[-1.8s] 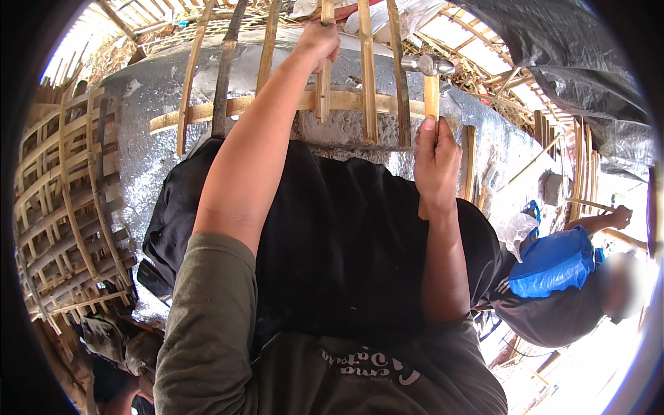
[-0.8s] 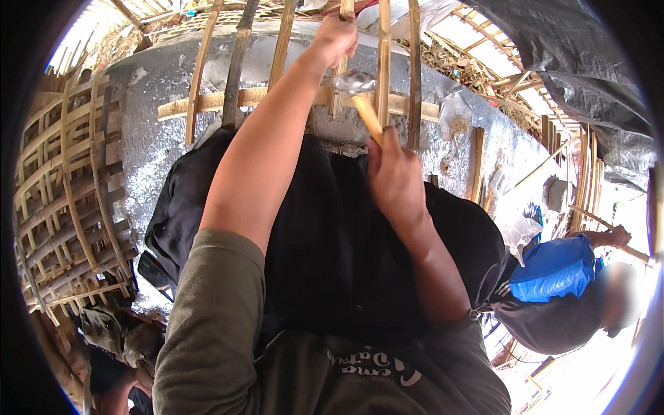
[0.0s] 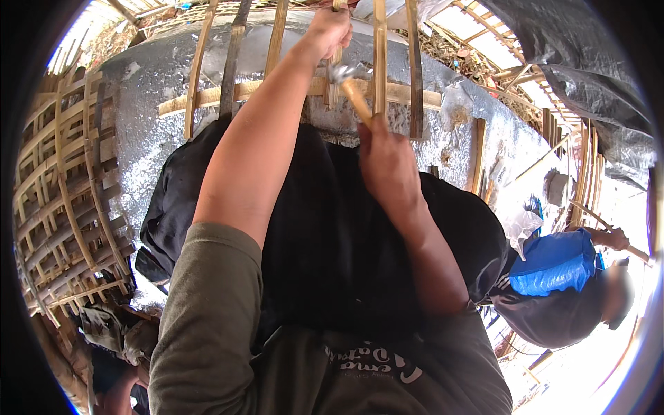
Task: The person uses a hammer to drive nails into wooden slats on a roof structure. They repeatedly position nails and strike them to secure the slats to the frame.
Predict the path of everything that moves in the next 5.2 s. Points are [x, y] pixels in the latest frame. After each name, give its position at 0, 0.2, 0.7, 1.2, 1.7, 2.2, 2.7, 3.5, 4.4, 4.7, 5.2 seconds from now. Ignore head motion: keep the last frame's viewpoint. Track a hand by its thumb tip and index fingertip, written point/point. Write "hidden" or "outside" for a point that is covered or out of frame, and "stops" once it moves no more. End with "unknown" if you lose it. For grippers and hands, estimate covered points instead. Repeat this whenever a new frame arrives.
wooden-handled hammer: [360, 105] [370, 101] [360, 110] [439, 106] [445, 106] [442, 111] stops
left hand: [345, 7]/[348, 26] [345, 5]/[348, 24] [342, 8]/[346, 24] [345, 12]/[342, 27] [347, 9]/[340, 26] [345, 14]/[340, 27] [383, 84]/[359, 34] [379, 120]/[355, 57] [381, 125]/[370, 50] [382, 127]/[375, 51] [383, 127]/[377, 51]
right hand: [359, 130]/[373, 133] [361, 125]/[375, 127] [363, 134]/[378, 137] [402, 119]/[436, 121] [408, 119]/[438, 129] stops

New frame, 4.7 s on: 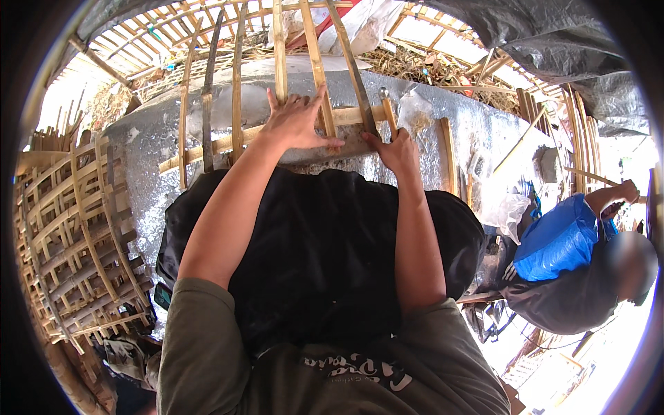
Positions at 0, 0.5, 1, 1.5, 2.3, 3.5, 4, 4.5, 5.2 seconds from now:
wooden-handled hammer: [391, 121] [391, 121] [391, 120] [445, 90] [411, 157] stops
left hand: [340, 150]/[322, 84] [341, 150]/[324, 84] [341, 151]/[322, 85] [338, 152]/[318, 86] [326, 149]/[315, 82] [324, 148]/[313, 82] [324, 147]/[314, 82] [327, 148]/[314, 82] [337, 150]/[319, 86]
right hand: [362, 137]/[396, 138] [362, 137]/[397, 138] [363, 135]/[397, 136] [440, 94]/[445, 106] [407, 177]/[414, 165] [471, 168]/[470, 162] [471, 163]/[473, 162] [490, 156]/[490, 151] [412, 100]/[411, 92]

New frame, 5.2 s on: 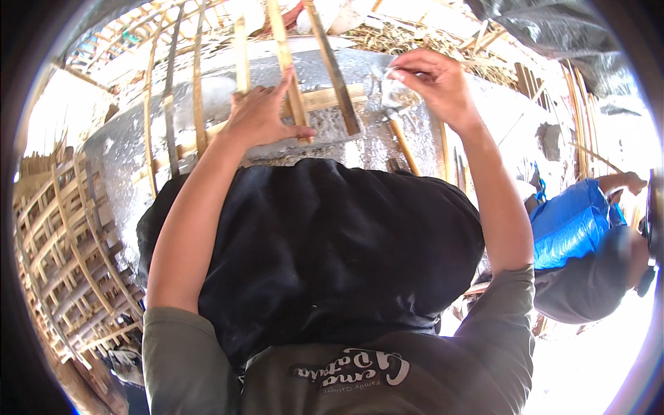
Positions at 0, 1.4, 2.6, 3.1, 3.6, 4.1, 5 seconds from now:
small metal nail: [389, 71] hidden hidden [291, 93] [295, 92] stops
left hand: [314, 138]/[291, 69] [319, 139]/[296, 68] [312, 141]/[293, 70] [317, 142]/[291, 69] [315, 143]/[290, 71] [313, 140]/[292, 70] [291, 107]/[295, 81]
right hand: [396, 75]/[394, 66] [380, 73]/[372, 57] [348, 96]/[334, 87] [296, 95]/[298, 90] [300, 95]/[306, 92] [302, 98]/[306, 95] [300, 100]/[300, 98]

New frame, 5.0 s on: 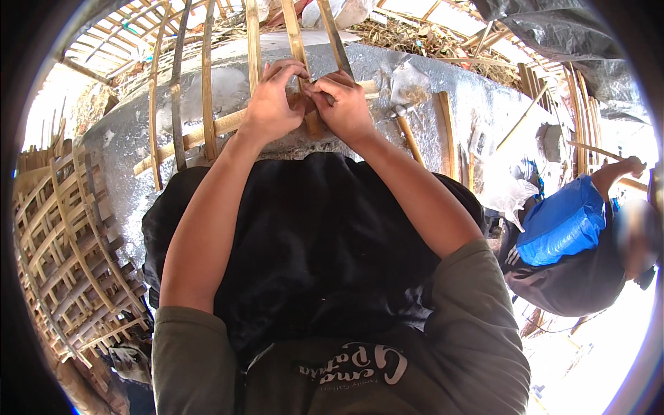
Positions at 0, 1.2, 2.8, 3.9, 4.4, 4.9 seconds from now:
left hand: [301, 99]/[306, 74] [307, 94]/[302, 88] stops
right hand: [311, 93]/[311, 91] [324, 78]/[329, 67] [311, 83]/[314, 81] [349, 51]/[360, 37] [347, 51]/[339, 48] [343, 53]/[329, 57]

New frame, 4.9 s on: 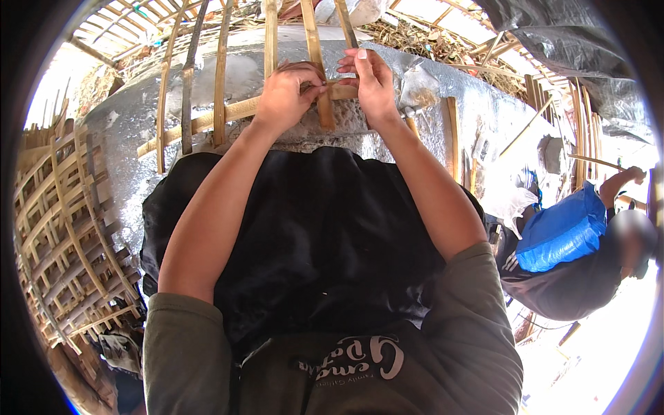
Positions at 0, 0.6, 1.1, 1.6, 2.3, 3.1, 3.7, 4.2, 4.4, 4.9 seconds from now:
wooden-handled hammer: [413, 129] [413, 129] [417, 139] [446, 114] [372, 91] [378, 95] [360, 95] [378, 57] [370, 58] [363, 78]
left hand: [317, 89]/[319, 82] [319, 88]/[317, 84] [320, 88]/[316, 87] [323, 89]/[315, 88] [324, 88]/[315, 86] [324, 89]/[316, 86] [327, 89]/[320, 81] [323, 90]/[318, 88] [319, 92]/[315, 90] [310, 83]/[313, 67]
right hand: [360, 50]/[344, 53] [401, 47]/[407, 45] [410, 151]/[419, 141] [440, 121]/[440, 118] [376, 105]/[382, 97] [376, 109]/[384, 102] [372, 109]/[382, 102] [362, 81]/[390, 77] [346, 77]/[380, 72] [350, 80]/[371, 79]

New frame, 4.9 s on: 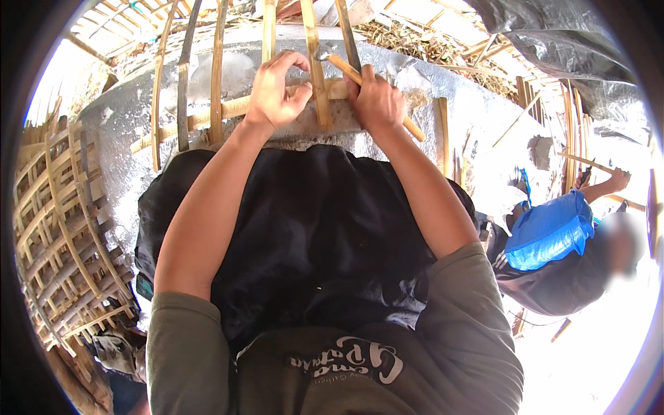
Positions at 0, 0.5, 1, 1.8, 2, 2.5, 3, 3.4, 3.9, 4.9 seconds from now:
wooden-handled hammer: [358, 79] [355, 75] [367, 58] [406, 121] [356, 79] [358, 81] [358, 80] [364, 76] [364, 75] [360, 78]
left hand: [307, 82]/[310, 68] [467, 255]/[469, 244] [513, 247]/[521, 231] [375, 121]/[387, 106] [303, 106]/[295, 74] [334, 115]/[302, 60] [336, 114]/[312, 61] [339, 122]/[319, 65] stops
right hand: [345, 80]/[365, 79] [345, 75]/[363, 75] [357, 68]/[375, 63] [357, 79]/[375, 83] [346, 80]/[365, 80] stops

